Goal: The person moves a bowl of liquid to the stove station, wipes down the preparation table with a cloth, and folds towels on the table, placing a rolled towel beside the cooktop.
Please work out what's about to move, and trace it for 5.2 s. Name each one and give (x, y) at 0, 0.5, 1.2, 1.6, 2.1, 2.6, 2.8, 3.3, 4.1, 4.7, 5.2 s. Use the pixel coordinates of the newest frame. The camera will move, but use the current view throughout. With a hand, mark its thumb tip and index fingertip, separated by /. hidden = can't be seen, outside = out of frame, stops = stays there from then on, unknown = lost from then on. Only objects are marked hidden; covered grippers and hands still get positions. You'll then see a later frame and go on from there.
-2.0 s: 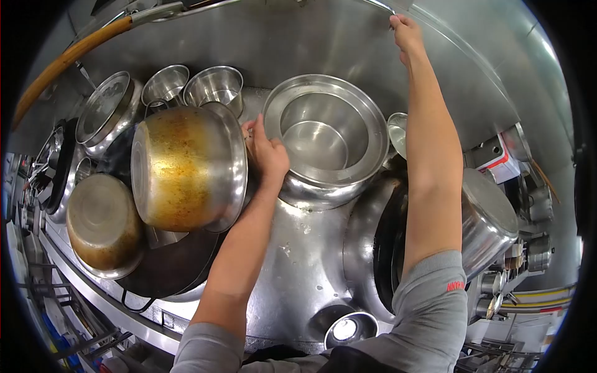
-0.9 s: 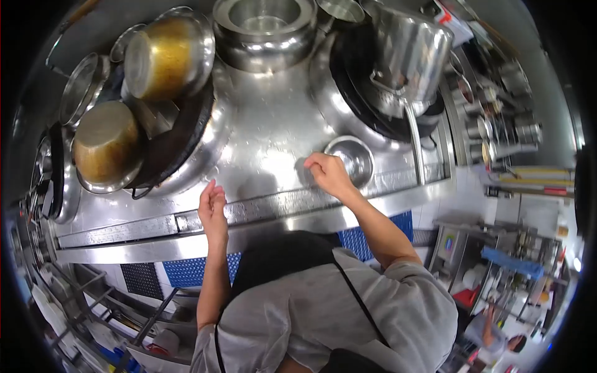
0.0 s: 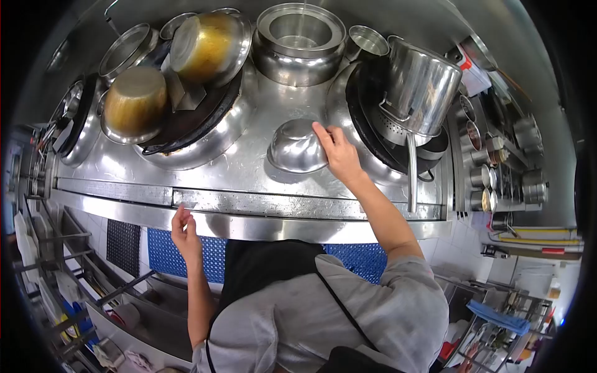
small steel bowl: (298, 146) (372, 86) (328, 107) (237, 177) hidden hidden hidden hidden hidden hidden hidden
pink wiping cloth: hidden (139, 361) (139, 361) (139, 361) (139, 361) (139, 361) (139, 361) (139, 361) (124, 339) (149, 363) (124, 339)
left hand: (190, 219)/(182, 206) (194, 232)/(185, 220) (218, 313)/(217, 312) (175, 290)/(173, 285) (188, 309)/(186, 307) (170, 320)/(172, 320) (142, 327)/(144, 324) (152, 369)/(153, 367) outside outside outside
right hand: (329, 144)/(316, 125) (378, 106)/(396, 86) (325, 113)/(338, 103) (162, 266)/(169, 261) (143, 254)/(141, 255) (112, 261)/(112, 261) (110, 279)/(111, 279) (120, 345)/(122, 349) (122, 333)/(128, 341) (160, 366)/outside (122, 335)/(126, 342)

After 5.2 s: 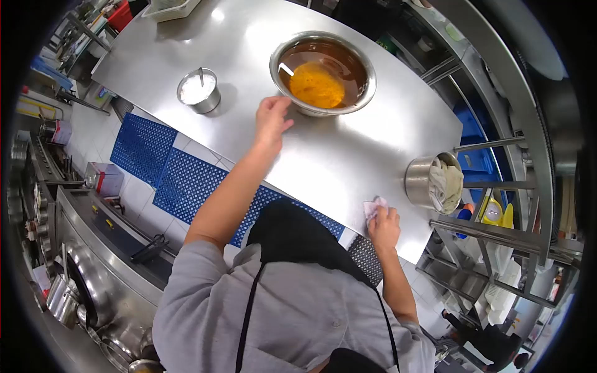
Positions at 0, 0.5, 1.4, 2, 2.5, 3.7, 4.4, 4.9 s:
large steel bowl of amber liquid: (322, 74) (322, 75) (215, 255) outside outside stops
left hand: (288, 98)/(284, 99) (277, 74)/(275, 68) (204, 292)/(196, 291) outside outside (404, 291)/(404, 289) (406, 294)/(404, 292) (403, 320)/(401, 318)
right hand: (371, 218)/(375, 204) (373, 82)/(371, 75) (251, 188)/(240, 175) (236, 368)/(229, 367) (238, 372)/outside (380, 370)/(377, 368) outside outside

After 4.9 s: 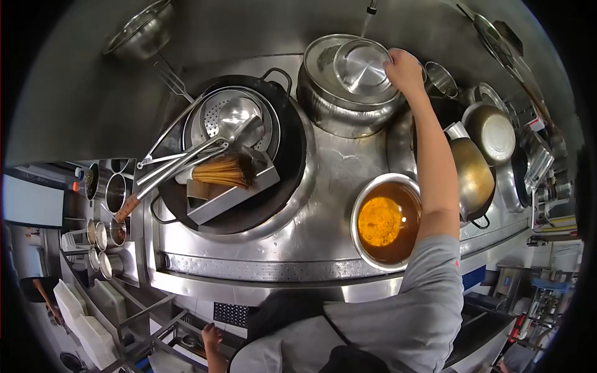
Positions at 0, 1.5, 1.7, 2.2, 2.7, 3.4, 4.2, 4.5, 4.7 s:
large steel bowl of amber liquid: (390, 222) (390, 222) (390, 222) (389, 222) (385, 212) (373, 190) stops
small straight-sided steel pot: (363, 68) (342, 146) (340, 147) (340, 151) (340, 151) (340, 151) hidden hidden hidden
left hand: (214, 327)/(214, 322) (218, 332)/(218, 328) (217, 320)/(222, 315) (358, 244)/(358, 249) (349, 219)/(349, 221) (339, 261)/(347, 258) (385, 328)/(398, 325) (366, 308)/(386, 305) (365, 306)/(385, 305)
right hand: (387, 63)/(386, 58) (360, 140)/(364, 139) (354, 143)/(359, 143) (429, 205)/(430, 200) (408, 253)/(414, 242) (374, 274)/(371, 273) outside outside outside

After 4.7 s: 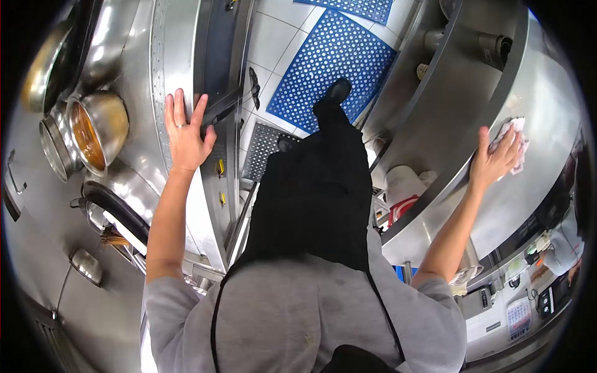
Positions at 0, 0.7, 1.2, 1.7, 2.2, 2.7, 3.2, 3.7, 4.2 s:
pink wiping cloth: (510, 145) (485, 186) (543, 90) (515, 121) (420, 116) hidden hidden hidden hidden
steel pot of towels: (466, 264) (466, 264) (466, 264) (466, 264) (466, 264) (466, 264) (460, 263) (510, 238) (506, 248)
pale green towel with orange stripes: (453, 288) (453, 288) (453, 288) (453, 288) (453, 288) (453, 288) (446, 277) (471, 291) (450, 237)
crumpled yellow towel: hidden hidden hidden hidden hidden (466, 304) (466, 290) (518, 264) (507, 269)
left hand: (207, 126)/(206, 96) (202, 133)/(200, 109) (212, 124)/(207, 93) (360, 101)/(365, 81) (420, 123)/(416, 132) (457, 206)/(449, 198) (458, 263)/(467, 265) (499, 236)/(508, 229) (501, 243)/(509, 232)
right hand: (484, 125)/(512, 122) (469, 155)/(492, 146) (531, 69)/(540, 65) (507, 135)/(523, 123) (430, 122)/(419, 129) (454, 262)/(461, 260) (465, 278)/(464, 281) (463, 314)/(473, 309) (454, 251)/(448, 261)

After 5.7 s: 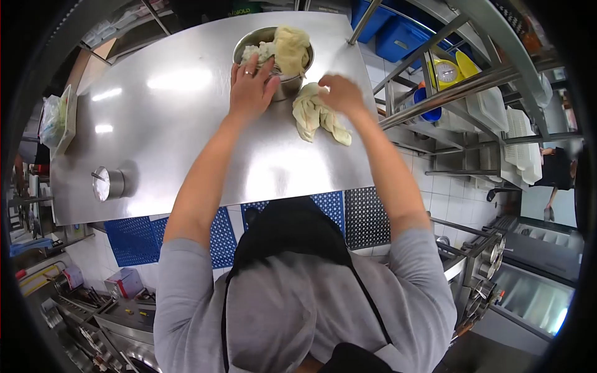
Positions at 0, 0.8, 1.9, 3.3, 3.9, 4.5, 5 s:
pale green towel with orange stripes: (317, 115) (276, 131) (239, 166) (244, 153) (226, 158) (239, 174) (235, 196)
left hand: (276, 78)/(272, 62) (250, 111)/(261, 103) (149, 154)/(156, 139) (211, 194)/(198, 198) (260, 186)/(241, 162) (225, 137)/(241, 135) (242, 156)/(237, 145)
right hand: (320, 95)/(321, 84) (299, 124)/(302, 103) (373, 170)/(376, 161) (287, 181)/(301, 180) (259, 157)/(262, 152) (264, 142)/(263, 133) (260, 175)/(262, 163)

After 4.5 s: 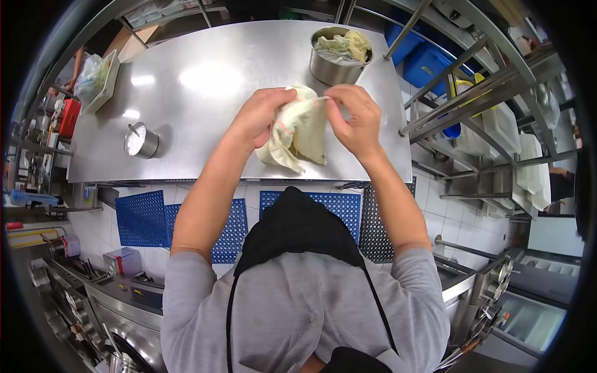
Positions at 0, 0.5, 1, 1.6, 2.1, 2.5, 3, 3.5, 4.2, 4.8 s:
pale green towel with orange stripes: (297, 129) (296, 138) (352, 117) (348, 133) (344, 87) (288, 137) (284, 95) (263, 132) (267, 94) (271, 116)
left hand: (293, 93)/(304, 97) (315, 99)/(313, 90) (288, 124)/(296, 114) (271, 123)/(286, 116) (227, 93)/(218, 90) (176, 87)/(176, 76) (139, 98)/(134, 87) (172, 106)/(160, 102) (188, 63)/(186, 56) (221, 158)/(224, 153)
right hand: (328, 100)/(329, 93) (329, 114)/(331, 107) (428, 77)/(431, 74) (451, 121)/(451, 118) (454, 111)/(454, 109) (435, 107)/(437, 106) (429, 114)/(435, 108) (398, 110)/(413, 110) (352, 59)/(349, 49) (332, 153)/(326, 146)

